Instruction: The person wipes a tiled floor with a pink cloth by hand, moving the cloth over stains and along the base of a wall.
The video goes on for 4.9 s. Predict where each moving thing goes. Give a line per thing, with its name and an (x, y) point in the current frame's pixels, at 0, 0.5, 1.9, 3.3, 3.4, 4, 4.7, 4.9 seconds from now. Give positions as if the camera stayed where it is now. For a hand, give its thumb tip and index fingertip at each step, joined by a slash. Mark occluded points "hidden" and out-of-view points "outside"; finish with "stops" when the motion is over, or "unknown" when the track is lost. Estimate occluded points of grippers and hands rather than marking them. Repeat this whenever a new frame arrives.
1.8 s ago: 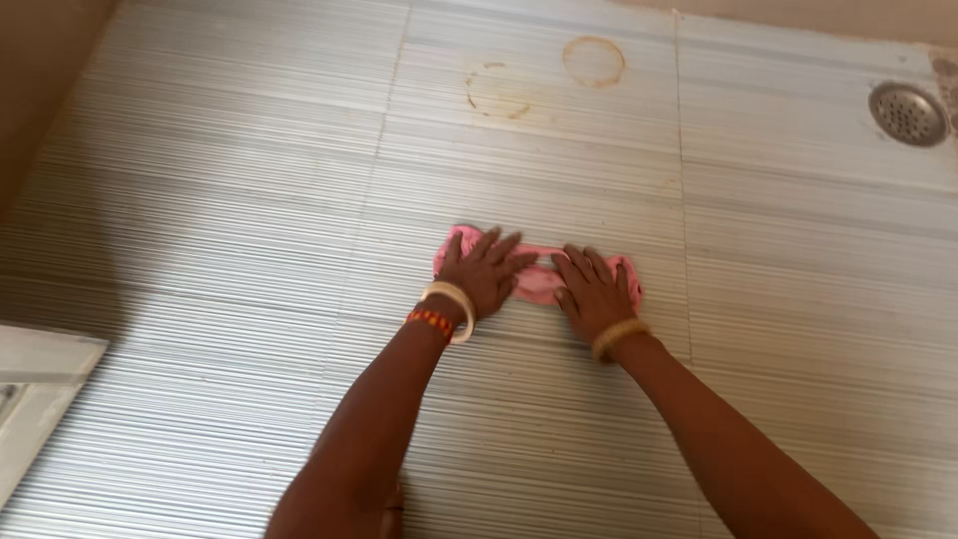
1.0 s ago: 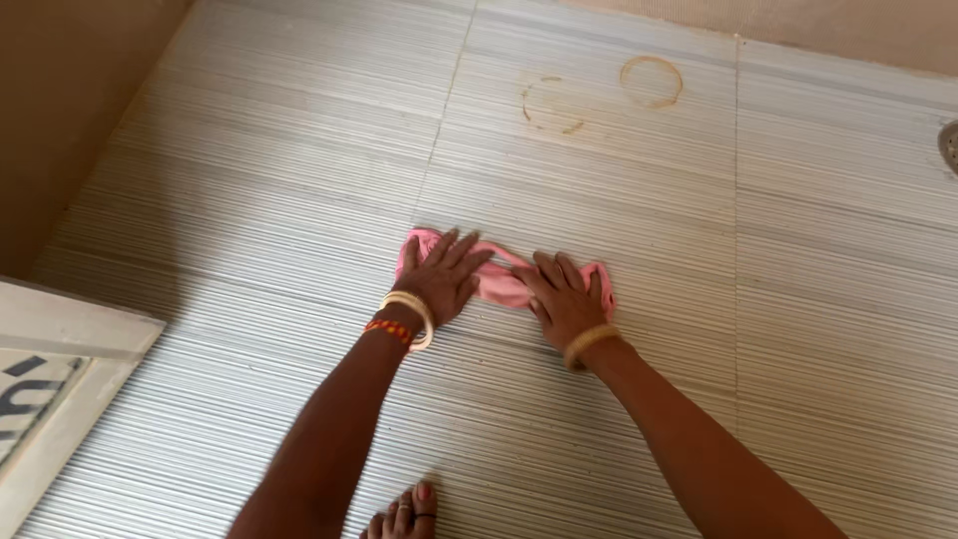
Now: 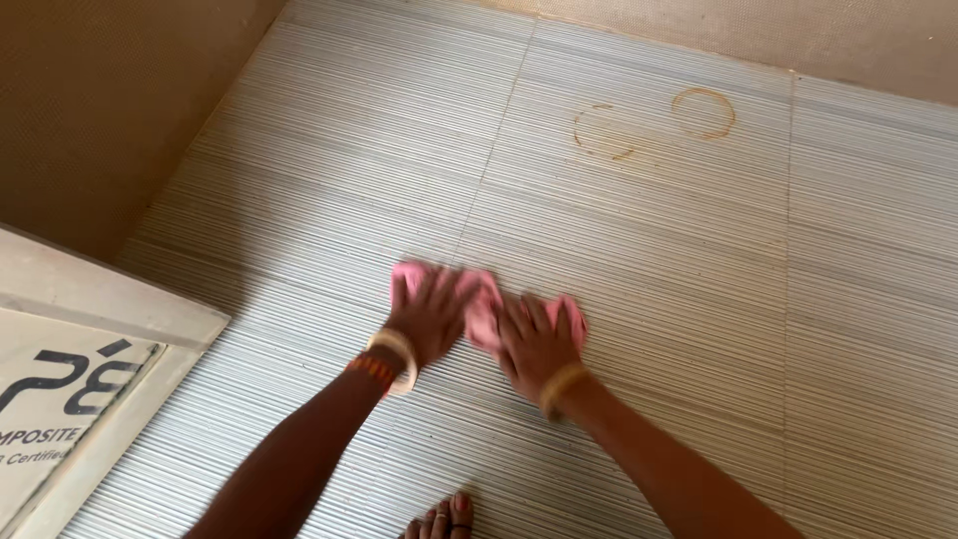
pink cloth: (486, 310) (489, 299) (635, 370) (777, 355) (753, 386) (849, 392) outside (914, 534)
left hand: (463, 324)/(474, 283) (468, 301)/(478, 269) (606, 375)/(634, 345) (754, 368)/(775, 342) (729, 391)/(758, 372) (826, 399)/(849, 375) (952, 465)/outside (891, 522)/(943, 512)
right hand: (496, 352)/(497, 308) (511, 341)/(510, 297) (659, 402)/(662, 350) (780, 390)/(811, 349) (753, 430)/(789, 384) (830, 424)/(883, 397) (944, 491)/outside outside

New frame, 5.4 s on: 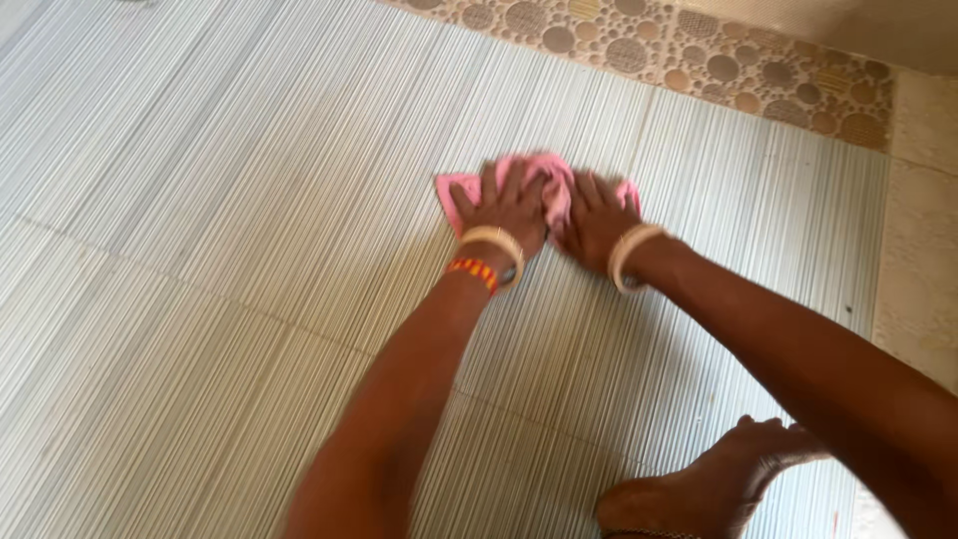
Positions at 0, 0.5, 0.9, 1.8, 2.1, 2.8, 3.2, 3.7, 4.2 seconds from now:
pink cloth: (542, 190) (598, 192) (605, 204) (617, 223) (621, 208) (608, 321) (498, 517) (578, 427) (562, 535)
left hand: (547, 216)/(543, 175) (578, 213)/(595, 177) (592, 221)/(600, 184) (590, 252)/(609, 214) (606, 223)/(609, 188) (600, 341)/(611, 285) outside/(511, 476) (572, 449)/(590, 394) outside/(583, 516)
right hand: (558, 239)/(568, 187) (638, 232)/(637, 176) (622, 242)/(643, 198) (635, 256)/(661, 210) (653, 242)/(672, 200) (609, 355)/(636, 296) outside/(550, 498) (589, 461)/(632, 398) outside/(611, 509)

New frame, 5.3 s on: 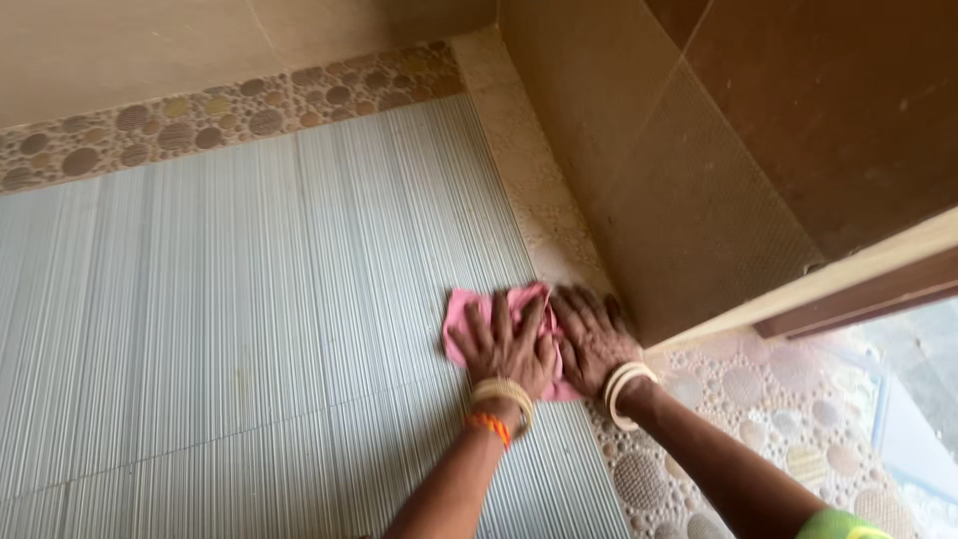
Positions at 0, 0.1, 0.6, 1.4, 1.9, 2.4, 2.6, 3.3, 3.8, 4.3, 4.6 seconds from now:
pink cloth: (516, 332) (510, 315) (526, 353) (446, 308) (507, 352) (381, 280) (411, 329) (402, 328) (290, 272) (330, 346) (261, 295)
left hand: (546, 332)/(536, 291) (535, 316)/(532, 276) (584, 382)/(557, 335) (484, 340)/(486, 293) (558, 389)/(550, 345) (411, 302)/(418, 253) (442, 375)/(463, 326) (452, 358)/(460, 322) (336, 274)/(325, 239) (354, 362)/(382, 336) (315, 294)/(299, 253)
right hand: (556, 336)/(558, 290) (558, 325)/(567, 280) (569, 324)/(566, 289) (541, 307)/(544, 265) (551, 302)/(557, 260) (467, 290)/(483, 245) (469, 277)/(478, 235) (463, 280)/(461, 242) (461, 277)/(460, 241) (463, 274)/(462, 239) (469, 273)/(469, 237)

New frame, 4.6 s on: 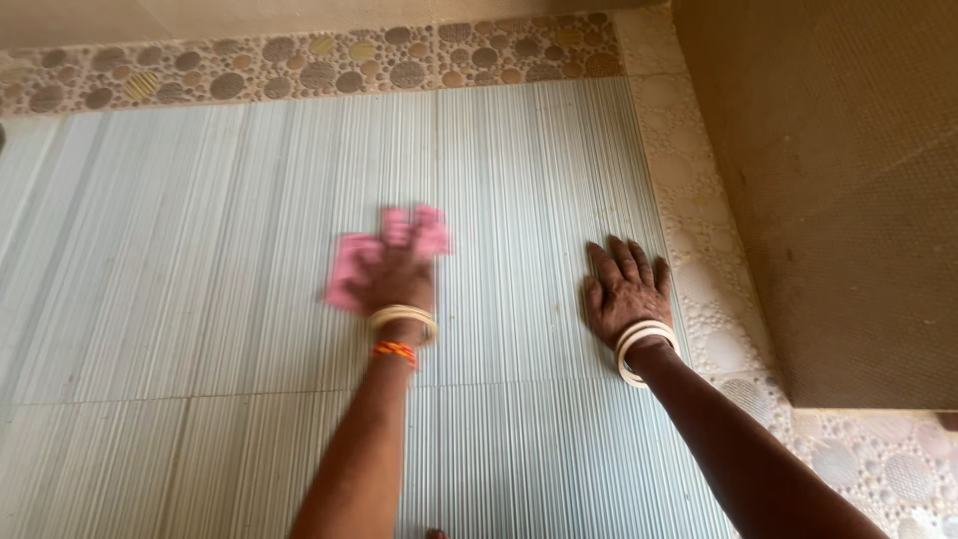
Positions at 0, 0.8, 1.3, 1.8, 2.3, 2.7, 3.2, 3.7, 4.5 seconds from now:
pink cloth: (386, 258) (429, 254) (481, 211) (551, 357) (519, 243) (329, 312) (547, 381) (352, 337) (482, 300)
left hand: (434, 267)/(428, 224) (454, 276)/(459, 217) (519, 228)/(524, 181) (578, 384)/(610, 364) (543, 273)/(570, 237) (357, 321)/(368, 279) (565, 395)/(604, 362) (383, 350)/(379, 300) (476, 331)/(538, 294)
right hand: (592, 282)/(597, 244) (589, 280)/(594, 242) (595, 274)/(600, 235) (599, 273)/(608, 239) (601, 277)/(605, 246) (602, 270)/(606, 241) stops

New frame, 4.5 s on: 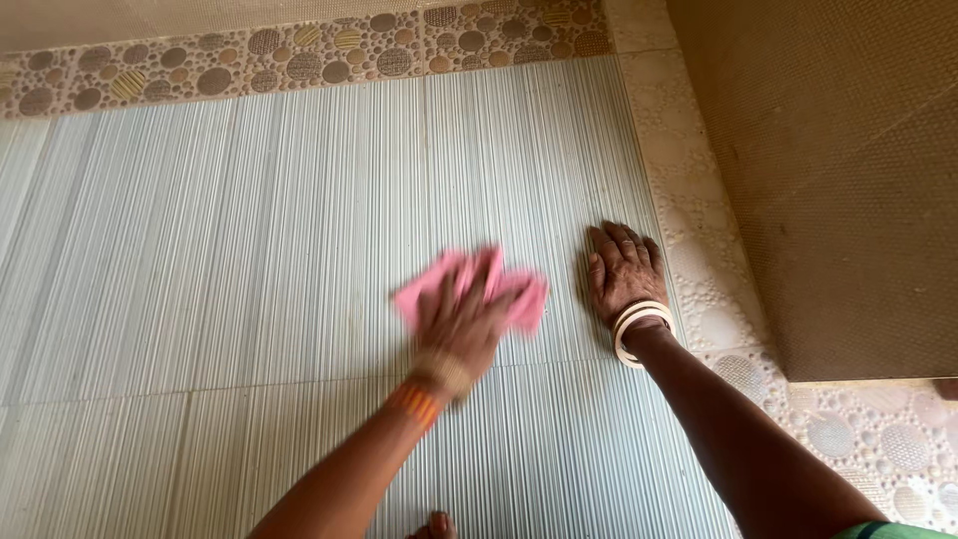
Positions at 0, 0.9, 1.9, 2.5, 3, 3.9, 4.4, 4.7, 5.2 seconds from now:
pink cloth: (472, 292) (480, 202) (403, 246) (535, 325) (529, 349) (499, 372) (385, 292) (390, 330) (527, 401)
left hand: (467, 323)/(526, 285) (482, 216)/(523, 197) (440, 268)/(446, 224) (543, 353)/(598, 334) (530, 370)/(585, 346) (524, 380)/(553, 367) (399, 339)/(432, 289) (406, 376)/(449, 335) (543, 434)/(577, 399)
right hand: (595, 257)/(598, 228) (599, 257)/(609, 222) (604, 255)/(614, 225) (610, 254)/(618, 226) (618, 255)/(626, 225) (608, 257)/(612, 228) (611, 277)/(617, 244) (592, 307)/(600, 269) (599, 351)/(608, 298)

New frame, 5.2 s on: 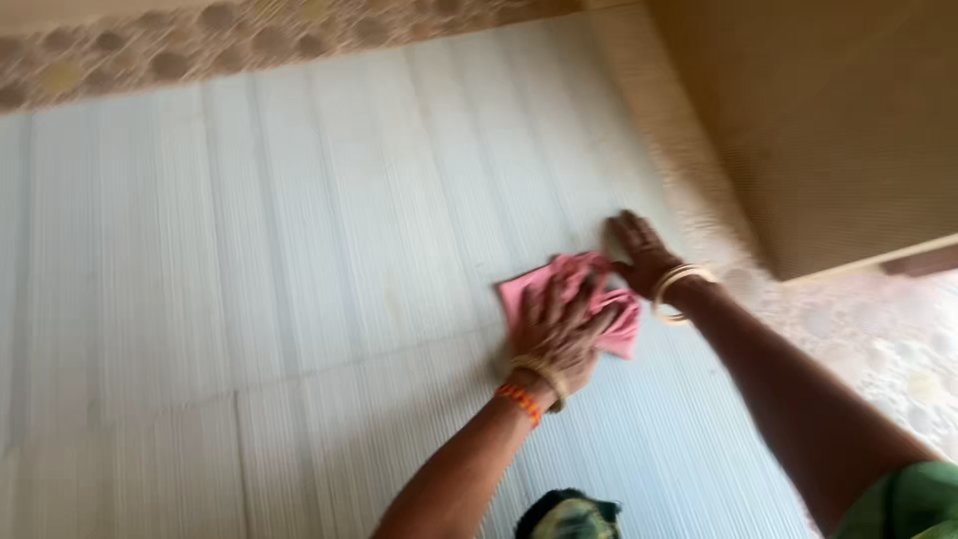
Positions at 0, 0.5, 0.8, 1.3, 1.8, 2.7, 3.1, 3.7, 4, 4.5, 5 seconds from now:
pink cloth: (570, 302) (484, 293) (453, 330) (514, 401) (478, 376) (437, 397) (294, 385) (249, 352) (477, 405) (441, 327) (428, 260)
left hand: (590, 327)/(616, 292) (497, 322)/(540, 285) (465, 345)/(506, 332) (519, 422)/(561, 399) (496, 409)/(531, 373) (434, 406)/(459, 391) (336, 400)/(350, 356) (294, 351)/(267, 303) (477, 429)/(514, 394) (459, 351)/(495, 313) (462, 286)/(467, 251)
right hand: (611, 263)/(614, 214) (591, 272)/(608, 229) (580, 270)/(596, 228) (548, 284)/(561, 241) (523, 334)/(517, 291) (529, 333)/(526, 290) (531, 330)/(528, 287) (535, 325)/(531, 284) (537, 327)/(533, 287) (541, 331)/(541, 288) (546, 328)/(560, 288)

